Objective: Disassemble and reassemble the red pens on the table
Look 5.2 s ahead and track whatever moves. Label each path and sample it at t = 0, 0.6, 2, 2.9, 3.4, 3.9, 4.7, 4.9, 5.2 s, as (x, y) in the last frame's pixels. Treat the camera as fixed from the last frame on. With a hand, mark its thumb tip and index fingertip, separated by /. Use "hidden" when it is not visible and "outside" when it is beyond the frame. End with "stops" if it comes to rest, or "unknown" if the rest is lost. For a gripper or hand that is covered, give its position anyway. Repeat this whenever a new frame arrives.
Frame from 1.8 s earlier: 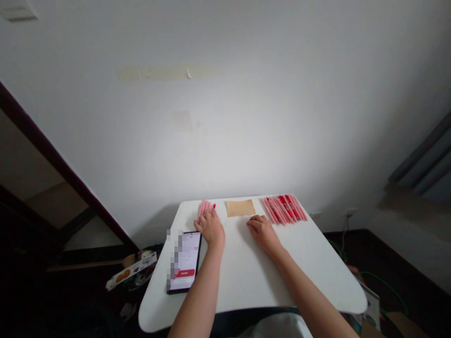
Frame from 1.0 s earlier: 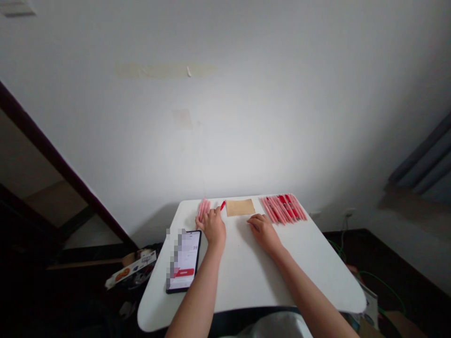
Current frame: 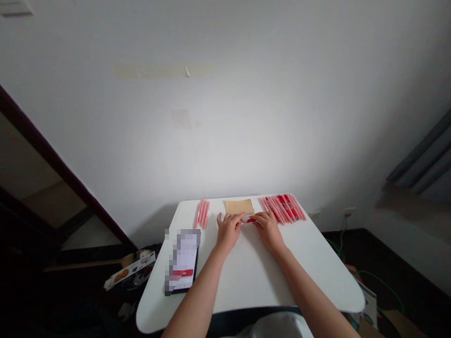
left hand: (242, 224)/(247, 214) (239, 221)/(240, 218) (231, 219)/(235, 220) (233, 218)/(235, 218) stops
right hand: (254, 221)/(249, 218) (261, 215)/(255, 214) (259, 216)/(256, 216) (262, 214)/(258, 214) stops

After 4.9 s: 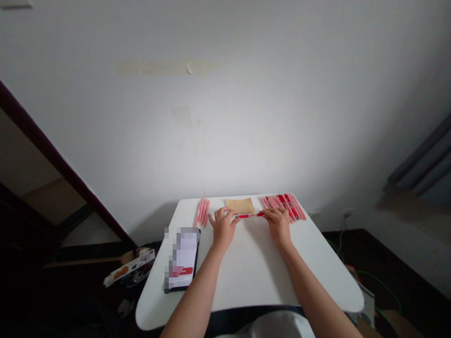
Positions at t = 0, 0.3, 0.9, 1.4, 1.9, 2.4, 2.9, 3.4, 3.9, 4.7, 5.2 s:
left hand: (238, 219)/(237, 215) (236, 218)/(237, 218) (234, 216)/(235, 216) (232, 215)/(233, 216) (229, 214)/(231, 216) (227, 216)/(229, 213) (227, 220)/(232, 219) (227, 220)/(231, 217) (234, 218)/(235, 214) (230, 215)/(231, 213) (233, 220)/(233, 220)

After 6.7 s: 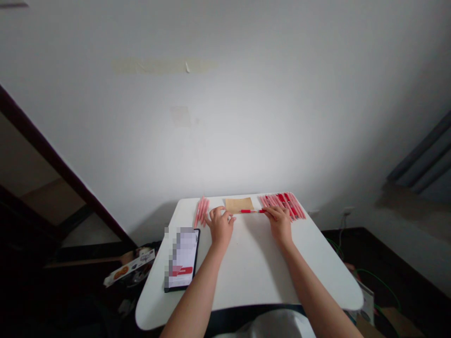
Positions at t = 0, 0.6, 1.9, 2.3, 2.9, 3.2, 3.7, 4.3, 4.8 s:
left hand: (233, 220)/(232, 217) (237, 218)/(237, 215) (224, 215)/(227, 213) (219, 214)/(222, 212) (232, 218)/(233, 219) (234, 223)/(235, 224) (234, 224)/(233, 224) (236, 221)/(235, 217) (240, 222)/(241, 218)

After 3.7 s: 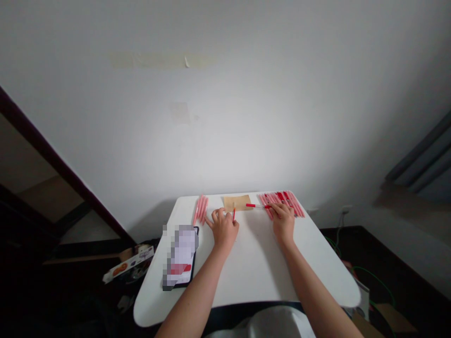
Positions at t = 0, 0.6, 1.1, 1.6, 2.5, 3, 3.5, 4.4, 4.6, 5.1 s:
red pen with clear barrel: (260, 207) (257, 209) (253, 213) (253, 212) (256, 209) (256, 209) (254, 211) (249, 214) stops
red pen grip sleeve: (251, 205) (248, 210) (244, 216) (240, 214) (239, 216) stops
left hand: (233, 222)/(233, 222) (236, 219)/(235, 215) (239, 220)/(240, 216) (235, 218)/(236, 214) (240, 222)/(237, 220) (240, 222)/(237, 219) (240, 220)/(238, 213) stops
right hand: (271, 208)/(267, 205) (268, 209)/(263, 208) (264, 211)/(259, 212) (268, 209)/(263, 209) (269, 208)/(265, 206) (269, 209)/(265, 207) (268, 209)/(263, 208) (258, 214)/(254, 213) (258, 214)/(255, 213) (261, 212)/(257, 211)

